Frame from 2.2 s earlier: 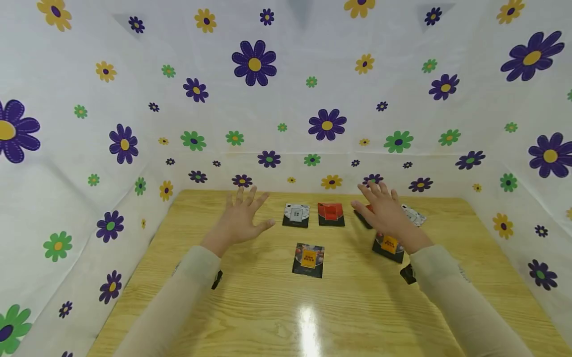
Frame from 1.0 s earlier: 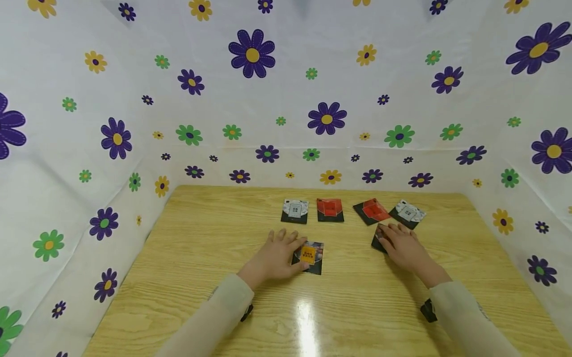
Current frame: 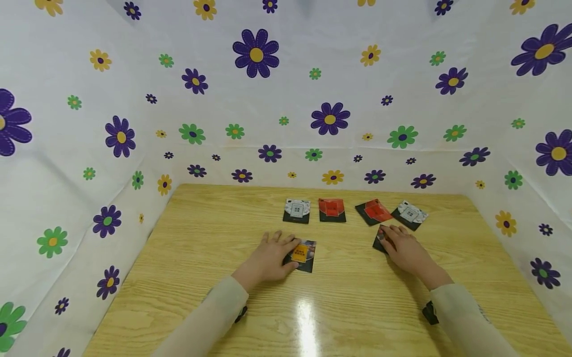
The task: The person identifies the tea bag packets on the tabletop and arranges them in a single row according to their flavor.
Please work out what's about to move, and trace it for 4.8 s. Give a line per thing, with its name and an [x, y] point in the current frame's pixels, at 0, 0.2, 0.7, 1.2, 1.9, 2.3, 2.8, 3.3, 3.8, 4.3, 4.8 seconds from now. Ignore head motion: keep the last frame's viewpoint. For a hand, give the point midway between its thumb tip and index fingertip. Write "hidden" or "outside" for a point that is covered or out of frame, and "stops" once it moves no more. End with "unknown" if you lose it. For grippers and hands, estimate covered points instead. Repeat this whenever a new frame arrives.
orange and black tea packet: [299, 255] [293, 254] [272, 252] [251, 250] [214, 247] [206, 246] stops
orange and black tea packet: [389, 242] [389, 242] [389, 242] [389, 242] [389, 242] [389, 242] [389, 242] [375, 242] [359, 242] [346, 242] [330, 244]
left hand: [302, 249] [295, 248] [275, 247] [254, 245] [217, 242] [210, 242] stops
right hand: [379, 233] [380, 233] [379, 233] [380, 233] [380, 233] [380, 233] [385, 234] [371, 236] [355, 236] [343, 237] [327, 238]

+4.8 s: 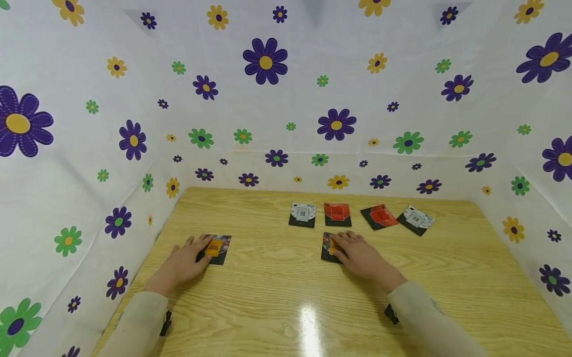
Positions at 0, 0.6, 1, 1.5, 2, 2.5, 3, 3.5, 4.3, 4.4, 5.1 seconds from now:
orange and black tea packet: [336, 248] [318, 249] [306, 249] [288, 250] [273, 251] [261, 251] [251, 254] stops
right hand: [332, 242] [315, 243] [303, 244] [286, 245] [270, 245] [259, 245] [250, 248] [248, 246] [274, 226] [282, 222] [299, 218]

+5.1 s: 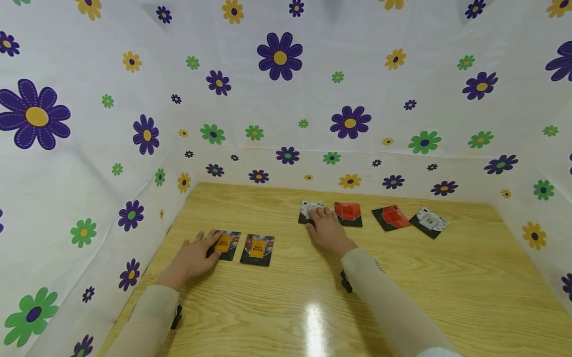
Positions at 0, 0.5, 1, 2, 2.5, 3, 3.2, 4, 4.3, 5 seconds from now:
white and black tea packet: [312, 213] [311, 217] [309, 229] [306, 245] [303, 251] [302, 254] stops
right hand: [309, 217] [309, 222] [307, 234] [304, 251] [302, 257] [300, 260] [299, 260] [399, 211] [427, 216] [436, 221]

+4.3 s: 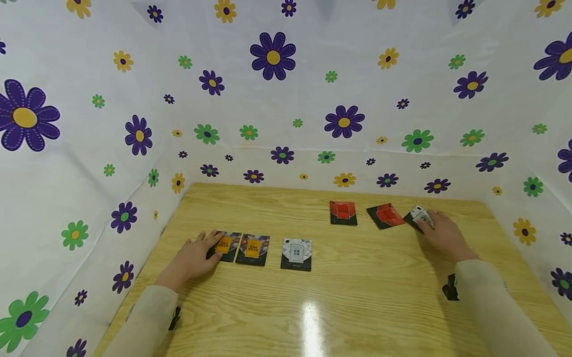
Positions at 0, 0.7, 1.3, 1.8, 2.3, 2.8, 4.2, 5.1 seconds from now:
white and black tea packet: [422, 220] [422, 220] [421, 225] [414, 238] [397, 247] [376, 249] [335, 257] [329, 257]
right hand: [421, 214] [429, 219] [423, 222] [416, 236] [396, 247] [376, 249] [336, 254] unknown

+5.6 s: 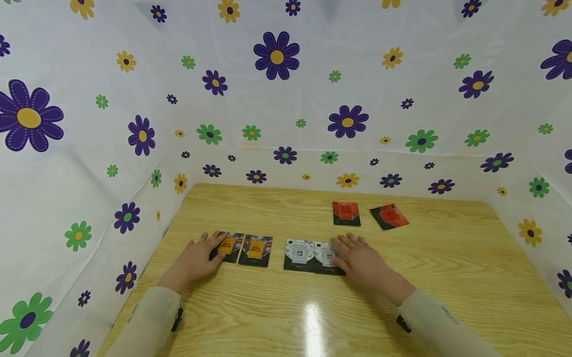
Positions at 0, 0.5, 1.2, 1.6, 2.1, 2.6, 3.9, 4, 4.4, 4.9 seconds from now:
red and black tea packet: [346, 213] [346, 214] [348, 216] [351, 219] [356, 226] [362, 237] [371, 255] stops
right hand: [333, 247] [343, 213] [345, 213] [347, 218] [353, 224] [358, 235] [365, 254] [366, 255] [366, 258] [369, 249]

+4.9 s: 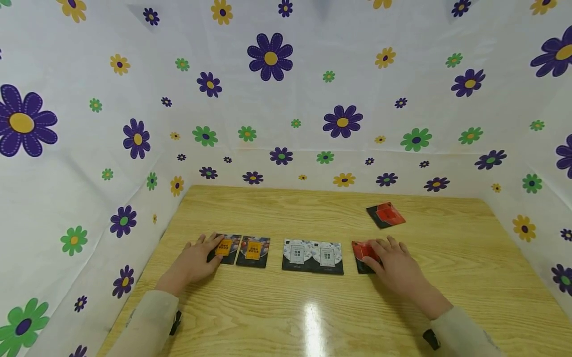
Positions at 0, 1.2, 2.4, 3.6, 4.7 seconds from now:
red and black tea packet: [385, 215] [385, 215] [391, 222] [399, 233] [400, 248]
right hand: [366, 248] [381, 210] [389, 220] [395, 230] [397, 244]

